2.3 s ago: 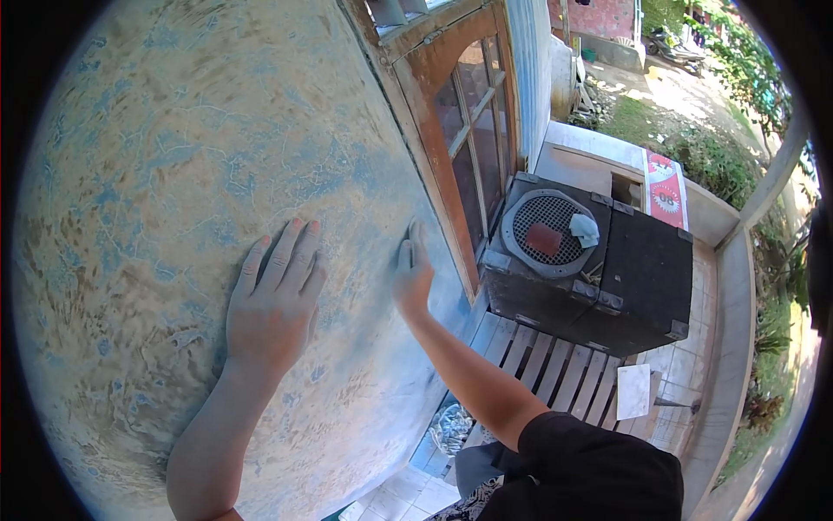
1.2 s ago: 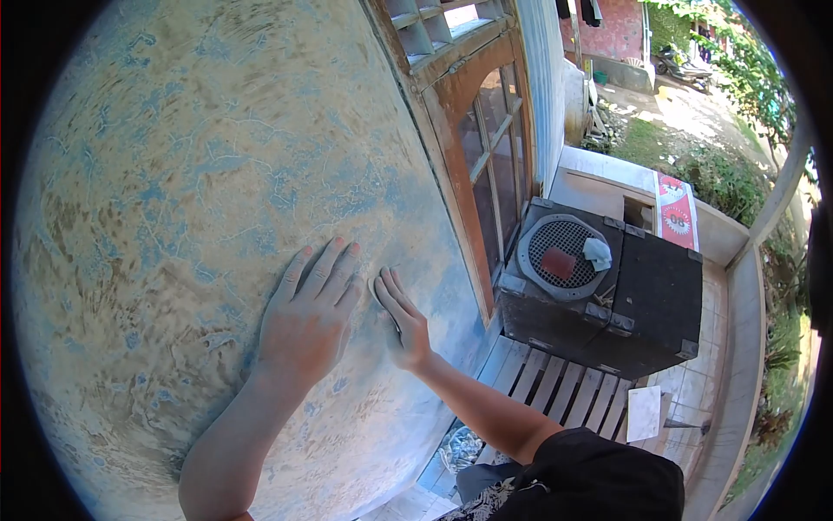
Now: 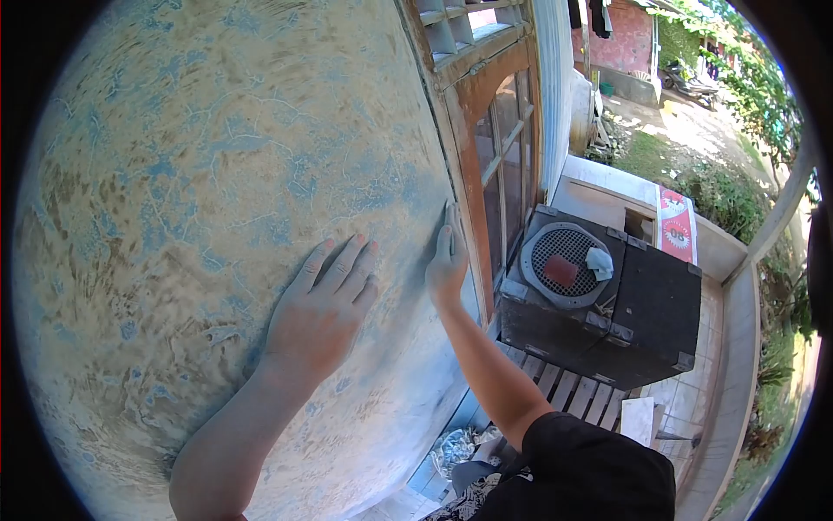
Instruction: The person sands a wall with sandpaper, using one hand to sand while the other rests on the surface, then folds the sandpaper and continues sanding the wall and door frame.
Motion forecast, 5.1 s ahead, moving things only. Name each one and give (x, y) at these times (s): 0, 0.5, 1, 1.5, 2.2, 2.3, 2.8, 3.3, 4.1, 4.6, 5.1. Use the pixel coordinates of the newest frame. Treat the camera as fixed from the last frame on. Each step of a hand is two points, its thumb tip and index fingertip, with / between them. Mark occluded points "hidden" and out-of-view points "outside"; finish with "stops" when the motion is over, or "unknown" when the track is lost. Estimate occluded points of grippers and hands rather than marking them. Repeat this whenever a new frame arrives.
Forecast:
small folded piece of sandpaper: (449, 216) (434, 241) (419, 255) (402, 264) (449, 269) (451, 262) (453, 257) (444, 256) (442, 262) (451, 256) (447, 263)
right hand: (440, 232)/(441, 210) (426, 265)/(431, 242) (402, 294)/(401, 264) (397, 298)/(397, 264) (445, 279)/(444, 264) (444, 278)/(444, 267) (423, 284)/(423, 261) (437, 265)/(445, 245) (437, 270)/(437, 251) (420, 283)/(419, 258) (439, 273)/(441, 255)

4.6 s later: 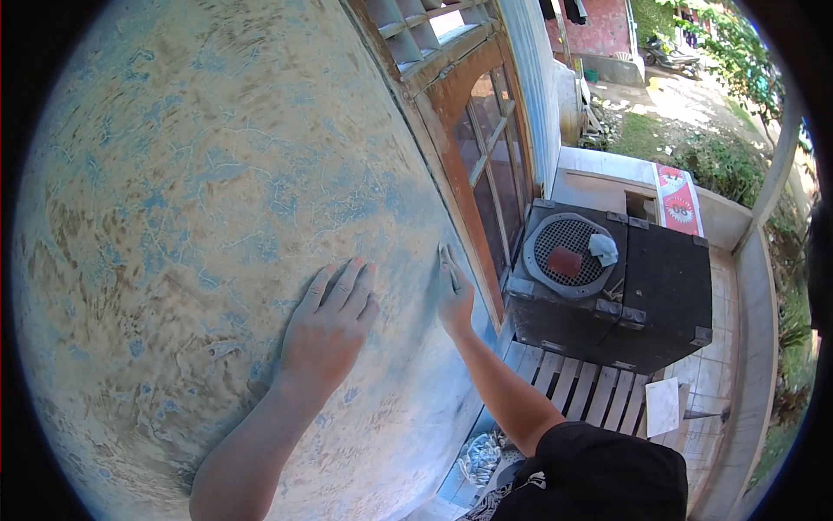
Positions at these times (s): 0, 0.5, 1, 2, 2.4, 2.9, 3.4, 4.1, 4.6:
small folded piece of sandpaper: (444, 258) (444, 266) (445, 267) (392, 287) (426, 258) (424, 287) (415, 302) (460, 277) (468, 275)
left hand: (359, 315)/(367, 295) (356, 322)/(365, 289) (355, 322)/(364, 288) (366, 311)/(370, 283) (374, 305)/(384, 275) (377, 313)/(384, 284) (383, 324)/(390, 292) (378, 329)/(390, 301) (389, 333)/(396, 307)
right hand: (417, 288)/(413, 264) (436, 277)/(437, 259) (443, 273)/(444, 258) (399, 300)/(402, 272) (424, 273)/(428, 248) (435, 298)/(438, 277) (425, 311)/(429, 287) (452, 279)/(455, 263) (464, 279)/(468, 264)

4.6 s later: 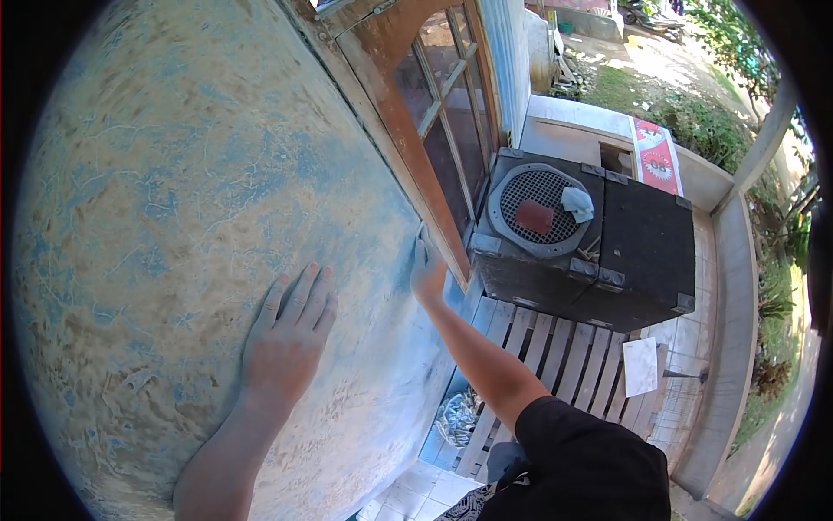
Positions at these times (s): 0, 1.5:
small folded piece of sandpaper: (422, 238) (433, 277)
left hand: (323, 325)/(329, 293) (365, 335)/(378, 309)
right hand: (417, 244)/(421, 226) (429, 277)/(434, 264)

